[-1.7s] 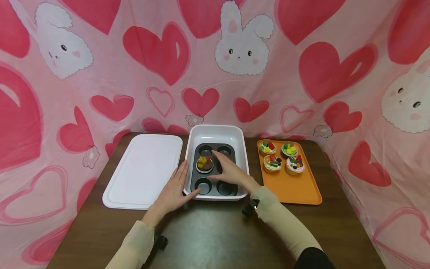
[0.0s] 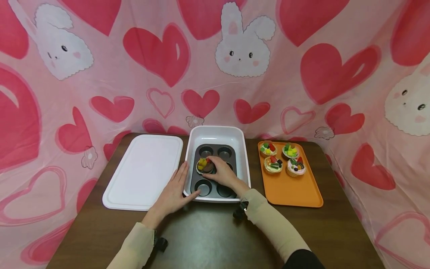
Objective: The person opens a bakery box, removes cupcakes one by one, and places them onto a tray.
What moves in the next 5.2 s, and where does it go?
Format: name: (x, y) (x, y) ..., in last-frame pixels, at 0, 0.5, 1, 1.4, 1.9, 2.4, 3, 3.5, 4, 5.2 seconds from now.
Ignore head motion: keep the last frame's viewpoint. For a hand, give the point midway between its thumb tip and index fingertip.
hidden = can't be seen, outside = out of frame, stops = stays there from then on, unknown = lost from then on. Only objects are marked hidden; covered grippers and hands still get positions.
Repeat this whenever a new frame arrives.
chocolate cupcake with fruit topping: (205, 166) (207, 162) (208, 163) (209, 162) (209, 158) (210, 158) (229, 163) (249, 169) (263, 174) (299, 182)
right hand: (204, 168) (204, 164) (206, 164) (207, 163) (211, 161) (212, 161) (232, 165) (252, 170) (266, 178) (302, 186)

